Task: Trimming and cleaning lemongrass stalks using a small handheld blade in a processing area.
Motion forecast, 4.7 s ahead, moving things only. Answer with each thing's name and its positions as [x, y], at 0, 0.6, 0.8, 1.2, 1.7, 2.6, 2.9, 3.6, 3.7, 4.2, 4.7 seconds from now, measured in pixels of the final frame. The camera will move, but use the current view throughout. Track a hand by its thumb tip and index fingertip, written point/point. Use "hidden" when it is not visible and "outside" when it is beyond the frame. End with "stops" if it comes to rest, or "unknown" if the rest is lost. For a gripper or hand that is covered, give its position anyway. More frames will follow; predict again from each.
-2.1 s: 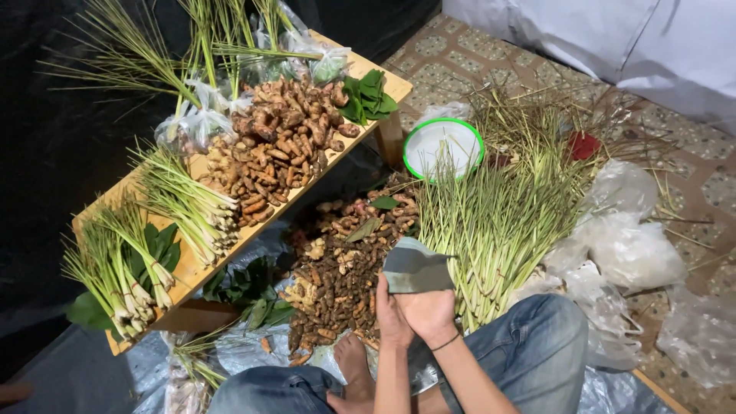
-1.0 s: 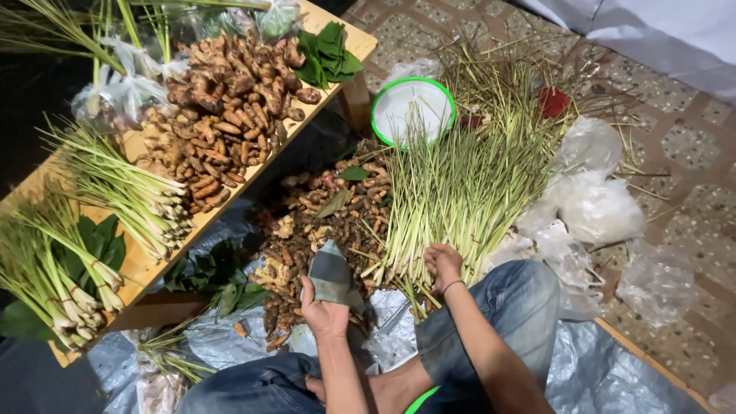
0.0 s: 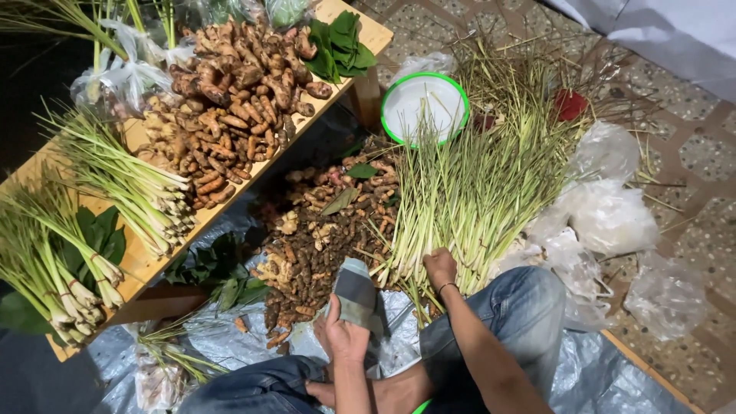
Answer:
blue-grey cloth: [354, 291] [366, 294] [377, 293] [386, 287] [374, 295] [384, 293] stops
single lemongrass stalk: hidden [448, 190] [466, 176] [364, 207] [313, 242] [318, 234] [321, 228] [328, 224] stops
left hand: [332, 296]/[349, 283] [339, 293]/[360, 278] [353, 292]/[374, 276] [374, 286]/[392, 271] [373, 287]/[375, 275] [388, 291]/[386, 278] [392, 290]/[388, 280] [400, 288]/[392, 282] [401, 288]/[393, 282] [401, 288]/[392, 282] [394, 292]/[392, 288]
right hand: [429, 259]/[431, 260] [439, 254]/[433, 245] [440, 264]/[438, 249] [410, 303]/[404, 285] [405, 321]/[401, 297] [412, 308]/[409, 306] [410, 310]/[407, 306] [412, 311]/[402, 308] [411, 310]/[403, 307] [411, 309]/[404, 307] [413, 318]/[406, 305]

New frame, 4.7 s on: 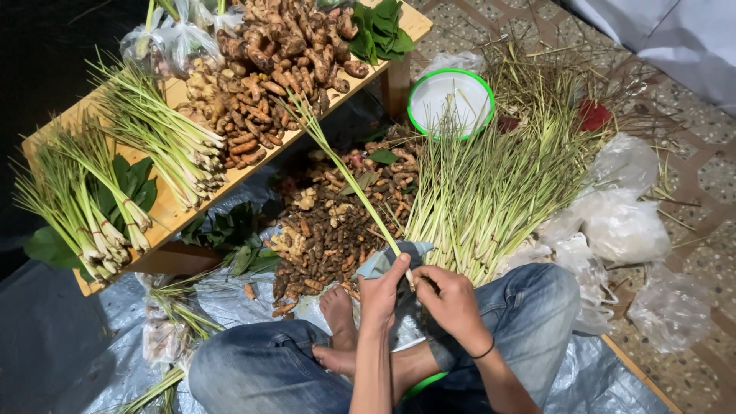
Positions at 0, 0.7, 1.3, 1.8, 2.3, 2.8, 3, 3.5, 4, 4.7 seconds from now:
single lemongrass stalk: [354, 189] [355, 186] [359, 187] [361, 186] [371, 193] [368, 204] [363, 208] [373, 204] [346, 218] [332, 216]
left hand: [406, 260]/[404, 257] [407, 261]/[405, 258] [403, 258]/[403, 252] [404, 258]/[403, 249] [399, 255]/[401, 256] [397, 255]/[401, 253] [399, 257]/[398, 253] [399, 260]/[403, 256] [394, 255]/[395, 247] [391, 258]/[388, 251]
right hand: [421, 284]/[415, 272] [418, 281]/[419, 277] [422, 281]/[416, 280] [419, 285]/[413, 281] [418, 282]/[417, 281] [419, 279]/[416, 278] [419, 277]/[419, 275] [430, 268]/[425, 269] [415, 286]/[415, 270] [417, 284]/[412, 271]

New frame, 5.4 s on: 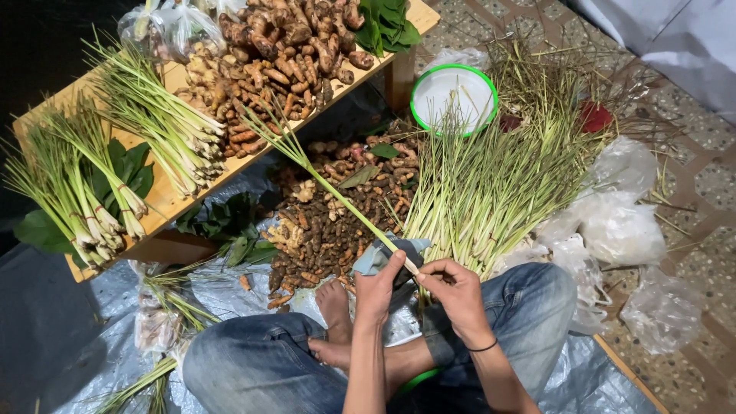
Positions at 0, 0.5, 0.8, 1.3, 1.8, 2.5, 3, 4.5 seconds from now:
single lemongrass stalk: [339, 198] [337, 207] [338, 204] [334, 208] [347, 193] [383, 188] [381, 191] [350, 190]
left hand: [400, 254]/[388, 268] [408, 262]/[404, 258] [406, 262]/[404, 257] [400, 257]/[398, 253] [412, 258]/[395, 244] [411, 263]/[401, 252] stops
right hand: [422, 280]/[421, 275] [426, 274]/[426, 274] [424, 276]/[425, 276] [442, 265]/[433, 258] [421, 276]/[420, 270] [420, 280]/[417, 287] [417, 282]/[419, 289] [421, 278]/[418, 276]

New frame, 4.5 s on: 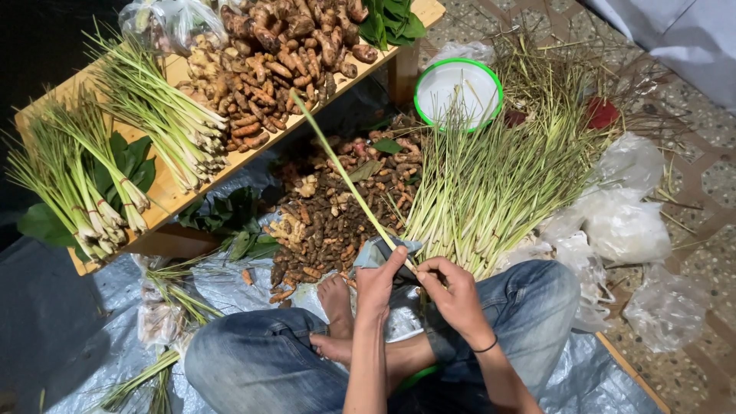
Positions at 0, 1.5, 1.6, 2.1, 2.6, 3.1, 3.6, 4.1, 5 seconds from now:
single lemongrass stalk: [351, 186] [343, 193] [343, 193] [348, 188] [345, 188] [348, 185] [349, 184] [330, 189] [318, 192]
left hand: [405, 254]/[397, 249] [412, 252]/[400, 241] [413, 253]/[399, 241] [419, 256]/[399, 243] [414, 252]/[396, 238] [414, 255]/[397, 241] [416, 253]/[396, 239] [418, 259]/[401, 240] [422, 264]/[407, 245]

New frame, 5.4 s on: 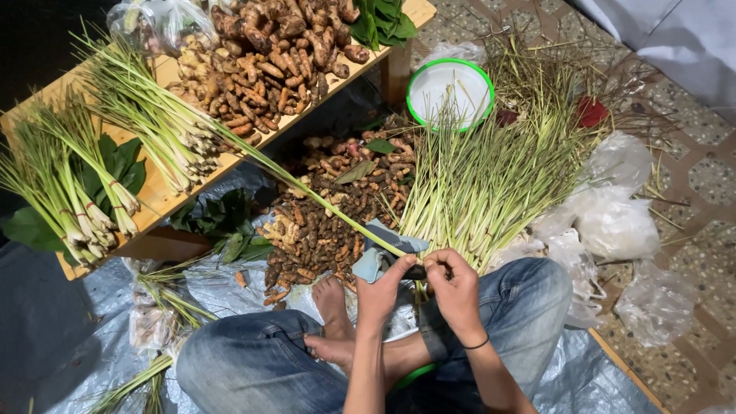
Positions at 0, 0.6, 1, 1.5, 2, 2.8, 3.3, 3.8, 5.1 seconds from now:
blue-grey cloth: [388, 252] [386, 253] [393, 253] [404, 254] [399, 256] [409, 255] [388, 256] [397, 257] [219, 168]
single lemongrass stalk: [311, 193] [315, 195] [341, 204] [337, 196] [339, 203] [335, 214] [333, 214] [345, 209] [292, 198]
left hand: [417, 261]/[401, 246] [406, 258]/[393, 244] [409, 256]/[408, 256] [400, 252]/[406, 240] [390, 248]/[395, 239] [389, 247]/[395, 244] [393, 249]/[389, 235] [397, 251]/[397, 242] [200, 159]/[211, 165]
right hand: [427, 264]/[422, 264] [431, 260]/[427, 259] [425, 272]/[424, 267] [425, 266]/[413, 278] [436, 258]/[421, 283] [459, 260]/[457, 245] [434, 276]/[435, 262] [424, 269]/[421, 268] [372, 231]/[369, 233]

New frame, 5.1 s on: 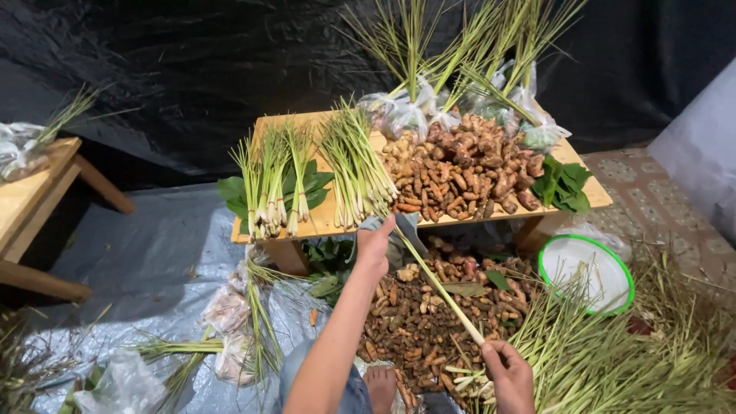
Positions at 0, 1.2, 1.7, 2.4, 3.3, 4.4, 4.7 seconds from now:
blue-grey cloth: [397, 230] [431, 246] [411, 244] [410, 227] [407, 226] [382, 212] [378, 213]
single lemongrass stalk: [435, 282] [397, 184] [379, 177] [371, 188] [376, 179] [391, 147] [377, 155]
left hand: [390, 217]/[390, 224] [425, 221]/[440, 232] [430, 223]/[426, 230] [413, 214]/[408, 220] [402, 203]/[402, 216] [371, 190]/[376, 208] [368, 191]/[369, 210]
right hand: [486, 350]/[480, 349] [440, 243]/[444, 238] [430, 237]/[432, 237] [418, 232]/[422, 235] [413, 221]/[416, 224] [413, 195]/[414, 197] [408, 190]/[411, 193]

